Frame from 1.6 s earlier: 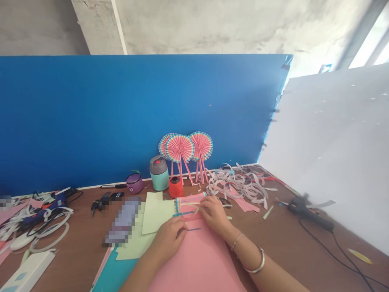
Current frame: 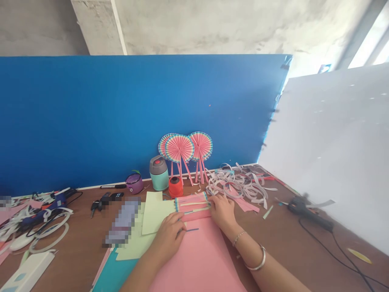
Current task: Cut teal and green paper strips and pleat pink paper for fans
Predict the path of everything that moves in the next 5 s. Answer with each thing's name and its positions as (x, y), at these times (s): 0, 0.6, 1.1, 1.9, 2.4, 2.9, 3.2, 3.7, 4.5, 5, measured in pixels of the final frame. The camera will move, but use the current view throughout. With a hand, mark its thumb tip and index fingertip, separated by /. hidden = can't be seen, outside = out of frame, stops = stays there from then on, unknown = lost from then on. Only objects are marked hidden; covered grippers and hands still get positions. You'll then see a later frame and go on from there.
teal paper strip: (185, 230) (186, 231) (185, 222) (189, 205) (190, 207) (194, 203) (191, 207) stops
pale green paper strip: (198, 210) (201, 209) (215, 205) stops
left hand: (182, 230)/(187, 235) (182, 230)/(188, 235) (182, 228)/(187, 231) (168, 216)/(173, 211) (169, 219)/(173, 210) (183, 227)/(191, 220) (181, 225)/(183, 212) (177, 220)/(179, 213) (195, 255)/(202, 250) (194, 248)/(200, 248)
right hand: (214, 203)/(208, 202) (204, 205)/(199, 207) (192, 222)/(187, 222) (207, 203)/(204, 205) (207, 204)/(204, 206) (208, 204)/(206, 206) (207, 205)/(204, 206) (211, 207)/(205, 205) (233, 189)/(230, 188) (227, 183)/(228, 186)

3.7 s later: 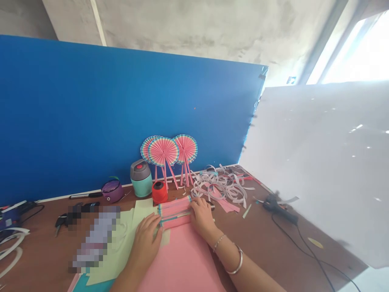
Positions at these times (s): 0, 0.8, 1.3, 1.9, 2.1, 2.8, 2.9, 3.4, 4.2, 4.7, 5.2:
thin white tape roll: hidden (214, 191) (213, 185) (199, 192) (187, 203) (181, 213) (180, 213) (179, 222) (178, 224) (179, 219) (184, 209)
white double-sided tape strip: hidden hidden hidden hidden hidden hidden hidden hidden hidden (168, 230) (165, 222)
left hand: (160, 227)/(163, 219) (178, 264)/(186, 258) (177, 257)/(184, 256) (166, 223)/(169, 215) (147, 203)/(150, 200) (169, 212)/(172, 200) (172, 222)/(175, 207) (167, 237)/(172, 224) (167, 235)/(167, 238) (162, 231)/(162, 236) (152, 223)/(151, 229)
right hand: (196, 210)/(189, 208) (216, 191)/(214, 190) (211, 186)/(212, 188) (199, 194)/(199, 198) (187, 207)/(187, 210) (182, 222)/(179, 225) (180, 225)/(177, 226) (175, 240)/(176, 243) (174, 242)/(174, 244) (175, 232)/(179, 237) (188, 218)/(180, 218)

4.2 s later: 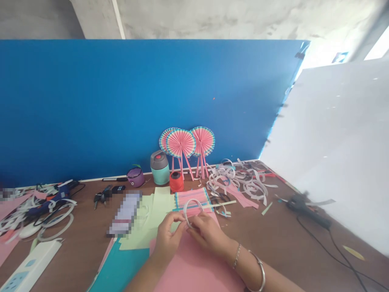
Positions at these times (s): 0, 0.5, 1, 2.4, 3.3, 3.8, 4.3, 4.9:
thin white tape roll: (194, 213) (196, 208) (200, 200) (215, 215) (215, 214) (218, 212) (240, 196) hidden
white double-sided tape strip: hidden (185, 217) (182, 209) (180, 232) (180, 233) (182, 227) (152, 226) (170, 224)
left hand: (184, 221)/(185, 224) (180, 217)/(180, 221) (170, 209)/(169, 214) (148, 240)/(150, 246) (148, 242)/(149, 246) (151, 234)/(152, 240) (139, 229)/(138, 232) (143, 227)/(143, 232)
right hand: (191, 228)/(190, 230) (191, 220)/(195, 224) (204, 209)/(196, 207) (216, 222)/(215, 231) (217, 223)/(214, 232) (219, 217)/(220, 228) (239, 200)/(233, 198) (193, 219)/(180, 209)

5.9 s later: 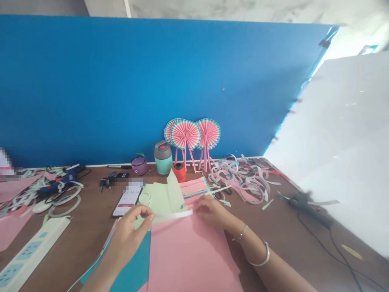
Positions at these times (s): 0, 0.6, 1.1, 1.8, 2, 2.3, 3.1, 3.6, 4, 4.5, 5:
white double-sided tape strip: (174, 216) (178, 212) (192, 207) (180, 219) stops
left hand: (152, 214)/(150, 221) (163, 212)/(159, 222) (167, 204)/(167, 212) (152, 224)/(152, 229) (152, 224)/(152, 231) (152, 225)/(152, 231) (151, 226)/(152, 232) stops
right hand: (204, 213)/(195, 212) (200, 205)/(189, 203) (211, 195)/(206, 206) (207, 214)/(203, 215) (209, 215)/(203, 201) (209, 214)/(204, 204) (210, 214)/(205, 205) (210, 215)/(205, 205) (211, 215)/(204, 205) (211, 213)/(204, 205) (213, 213)/(207, 205)

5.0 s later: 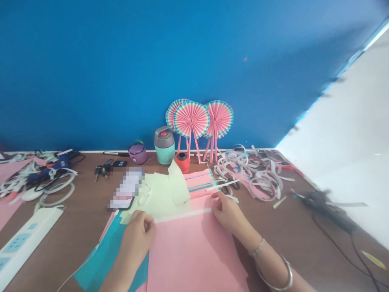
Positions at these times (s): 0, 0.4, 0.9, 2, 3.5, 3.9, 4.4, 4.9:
large pink paper sheet: (191, 249) (191, 249) (189, 248) (206, 236) (203, 228) (203, 237) (207, 243) (207, 243)
white double-sided tape strip: (183, 215) (182, 213) (180, 213) (195, 205) (199, 193) (204, 202) (208, 205) (208, 205)
left hand: (149, 223)/(150, 229) (149, 222)/(150, 221) (154, 219)/(152, 219) (180, 200)/(179, 203) (180, 197)/(180, 197) (184, 199)/(182, 202) (186, 206)/(185, 210) (184, 207)/(186, 210)
right hand: (218, 209)/(212, 199) (215, 206)/(212, 205) (213, 207)/(206, 201) (214, 210)/(216, 215) (215, 191)/(212, 192) (187, 197)/(183, 201) (189, 202)/(184, 206) (189, 203)/(185, 208)

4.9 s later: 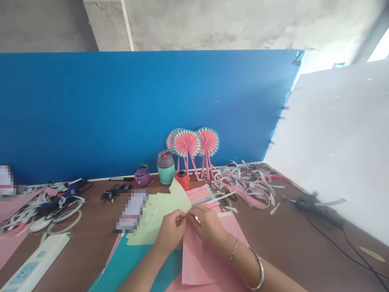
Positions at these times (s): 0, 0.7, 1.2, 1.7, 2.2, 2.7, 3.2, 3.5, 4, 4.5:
large pink paper sheet: (211, 249) (212, 248) (213, 247) (213, 248) (214, 248) (213, 247) (215, 243) (215, 258) (215, 265) (215, 265)
pale green paper strip: (221, 198) (221, 198) (221, 198) (221, 198) (221, 198) (221, 198) (221, 198) (221, 198) (209, 199) (199, 201)
left hand: (188, 219)/(189, 223) (188, 219)/(189, 225) (188, 218)/(189, 223) (188, 218)/(189, 223) (189, 218)/(190, 223) (190, 216)/(189, 222) (183, 222)/(180, 222) (184, 228)/(180, 227) (187, 219)/(185, 221) (181, 218)/(185, 209)
right hand: (191, 215)/(188, 221) (192, 217)/(189, 222) (191, 216)/(188, 222) (193, 216)/(188, 221) (194, 218)/(191, 224) (198, 209)/(195, 212) (280, 180)/(281, 183) (242, 182)/(243, 175) (216, 197)/(212, 200) (218, 200)/(212, 201)

